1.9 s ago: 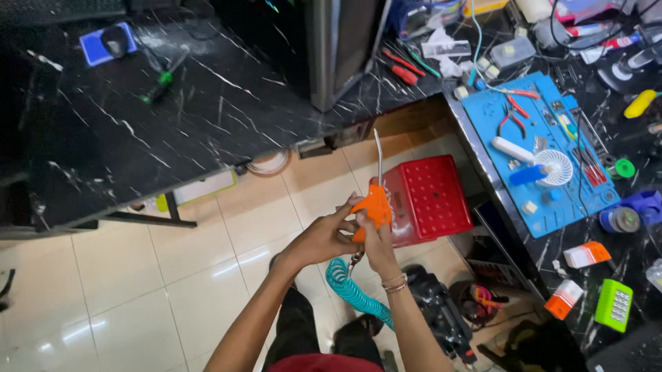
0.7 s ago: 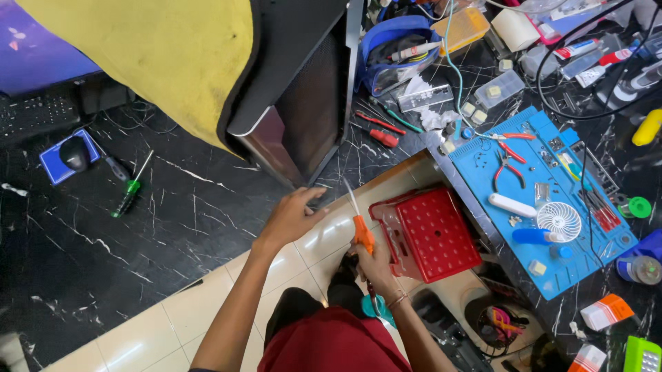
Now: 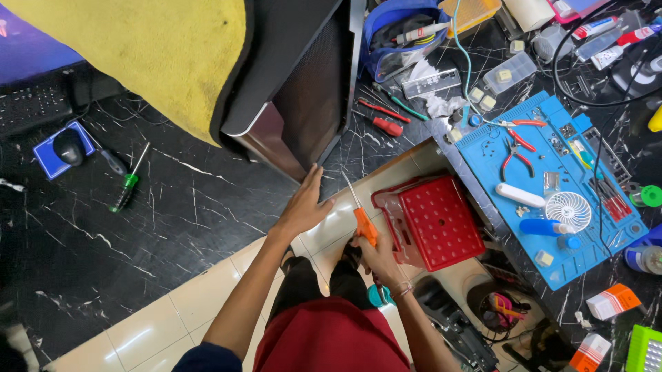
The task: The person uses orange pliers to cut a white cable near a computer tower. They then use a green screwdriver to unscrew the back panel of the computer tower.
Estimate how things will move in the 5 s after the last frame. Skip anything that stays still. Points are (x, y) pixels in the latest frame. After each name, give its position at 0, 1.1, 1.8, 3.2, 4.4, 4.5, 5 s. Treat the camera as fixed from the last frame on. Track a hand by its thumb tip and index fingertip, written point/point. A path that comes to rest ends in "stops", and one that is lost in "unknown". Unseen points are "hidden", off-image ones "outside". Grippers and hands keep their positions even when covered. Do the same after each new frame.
orange air blow gun with coiled hose: (365, 225) (281, 234) (241, 206) (231, 222) (156, 166) (152, 160) (164, 158)
green and black screwdriver: (129, 183) (129, 183) (125, 185) (151, 197) stops
left hand: (335, 202)/(324, 169) (217, 169)/(230, 169) (156, 189)/(137, 168) (153, 92)/(149, 73) (150, 100)/(151, 73) (149, 94)/(150, 72) (137, 95)/(141, 81)
right hand: (357, 238)/(352, 240) (263, 243)/(265, 250) (228, 215)/(236, 221) (220, 230)/(219, 222) (143, 179)/(148, 178) (137, 171)/(148, 173) (152, 163)/(158, 165)

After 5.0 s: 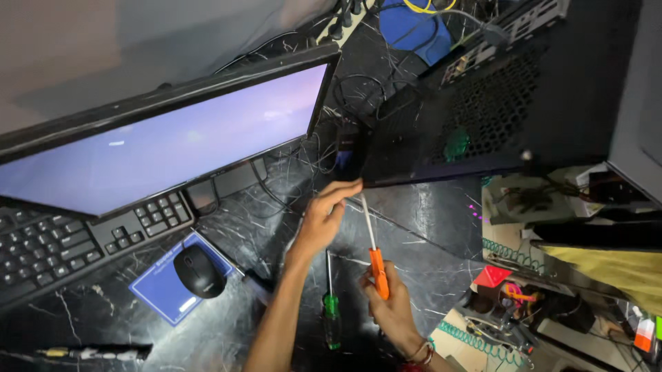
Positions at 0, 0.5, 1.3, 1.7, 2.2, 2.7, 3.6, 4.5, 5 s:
orange air blow gun with coiled hose: (379, 271) (383, 284) (398, 286) (448, 329) (521, 360) (607, 346) (578, 289) (606, 214) (572, 189)
left hand: (343, 201)/(362, 187) (346, 212)/(361, 182) (378, 236)/(370, 204) (454, 294)/(454, 270) (530, 330)/(548, 325) (623, 332)/(637, 324) (561, 269)/(555, 254) (584, 205)/(575, 198) (569, 173)/(539, 159)
right hand: (363, 280)/(368, 279) (368, 293)/(374, 288) (384, 294)/(385, 286) (434, 340)/(437, 333) outside/(504, 369) (599, 364)/(588, 351) (578, 305)/(567, 302) (605, 231)/(599, 231) (589, 207)/(562, 208)

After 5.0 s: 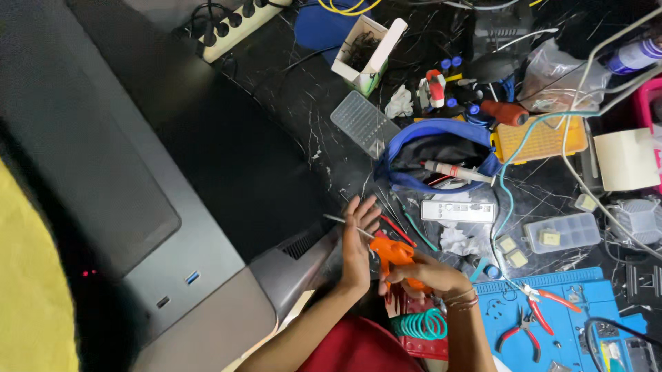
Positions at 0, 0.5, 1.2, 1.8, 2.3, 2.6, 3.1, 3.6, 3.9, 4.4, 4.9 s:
orange air blow gun with coiled hose: (394, 253) (392, 257) (368, 314) outside (245, 343) (247, 312) (198, 264) (146, 229) (129, 227) (121, 235) (95, 257)
left hand: (348, 217)/(357, 195) (389, 228)/(383, 222) (375, 286)/(367, 270) (284, 357)/(295, 338) (249, 304)/(259, 306) (256, 275)/(267, 274) (199, 237)/(219, 237) (172, 206)/(182, 200) (165, 200)/(175, 196) (113, 203)/(125, 198) (87, 223)/(99, 216)
right hand: (384, 279)/(376, 269) (383, 279)/(388, 285) (350, 333)/(364, 319) outside outside/(239, 358) (215, 343)/(236, 337) (169, 286)/(183, 287) (131, 252)/(146, 252) (110, 247)/(132, 244) (96, 265)/(110, 262) (67, 288)/(82, 282)

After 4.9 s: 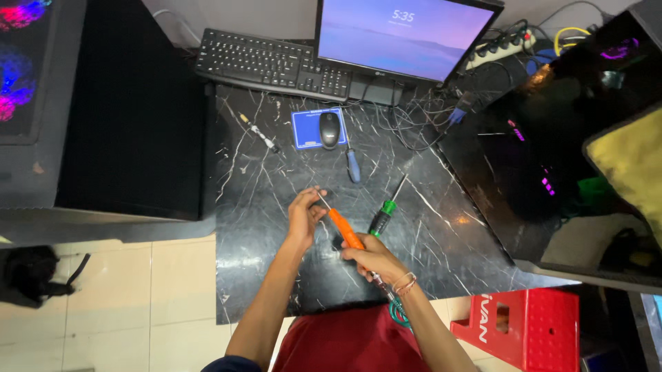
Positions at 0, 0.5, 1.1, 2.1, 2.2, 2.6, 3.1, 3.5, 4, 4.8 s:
orange air blow gun with coiled hose: (343, 228) (416, 241) (439, 277) (495, 335) (489, 334) (533, 371) outside outside outside outside
left hand: (315, 192)/(317, 188) (410, 209)/(412, 203) (440, 248)/(434, 241) (479, 284)/(475, 279) (491, 289)/(488, 286) (524, 318)/(520, 315) outside outside outside outside
right hand: (345, 255)/(346, 252) (401, 261)/(403, 260) (424, 294)/(424, 297) (485, 348)/(476, 341) (476, 346)/(474, 342) (511, 366)/(526, 350) outside outside outside outside

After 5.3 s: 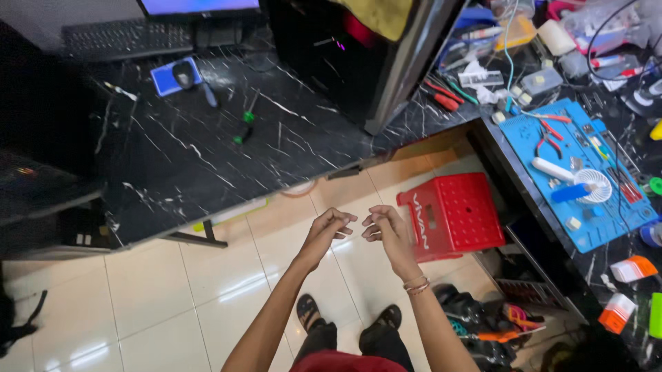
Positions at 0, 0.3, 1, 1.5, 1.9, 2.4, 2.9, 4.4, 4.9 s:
green and black screwdriver: (248, 119) (248, 119) (249, 118) (266, 93) (269, 89) (247, 88) (228, 74) stops
left hand: (349, 218)/(350, 222) (298, 173)/(301, 176) (253, 134)/(247, 119) (246, 90)/(251, 82) (266, 56)/(273, 61) (216, 76)/(214, 69) (166, 93)/(158, 82) stops
right hand: (377, 215)/(371, 212) (315, 174)/(310, 175) (272, 103)/(272, 104) (263, 97)/(258, 104) (273, 91)/(271, 91) (243, 96)/(252, 92) (170, 83)/(170, 62) (177, 81)/(170, 63) (178, 82)/(171, 65)

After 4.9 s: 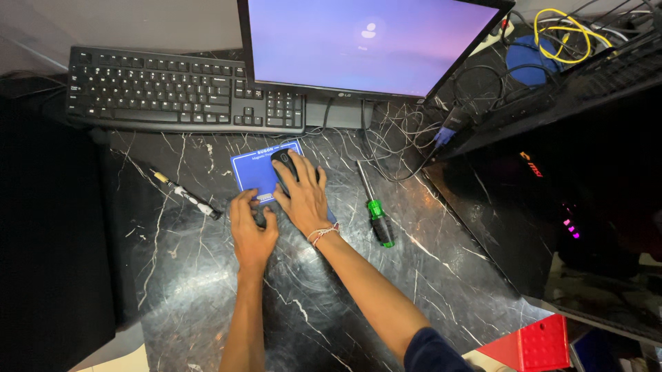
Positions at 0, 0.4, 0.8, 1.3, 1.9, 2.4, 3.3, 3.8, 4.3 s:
blue-handled screwdriver: (331, 215) (331, 215) (331, 215) (331, 215) (331, 215) (331, 215) (344, 211) (352, 210) (353, 250)
left hand: (264, 210)/(256, 192) (264, 210)/(256, 193) (264, 210)/(256, 192) (264, 210)/(256, 192) (265, 210)/(256, 193) (265, 210)/(257, 193) (274, 203)/(266, 187) (339, 204)/(334, 194) (344, 234)/(344, 222)
right hand: (279, 186)/(274, 162) (279, 187)/(275, 164) (278, 189)/(274, 165) (277, 187)/(273, 163) (276, 184)/(273, 162) (278, 187)/(273, 164) (282, 188)/(283, 159) (355, 225)/(359, 206) (368, 232)/(390, 215)

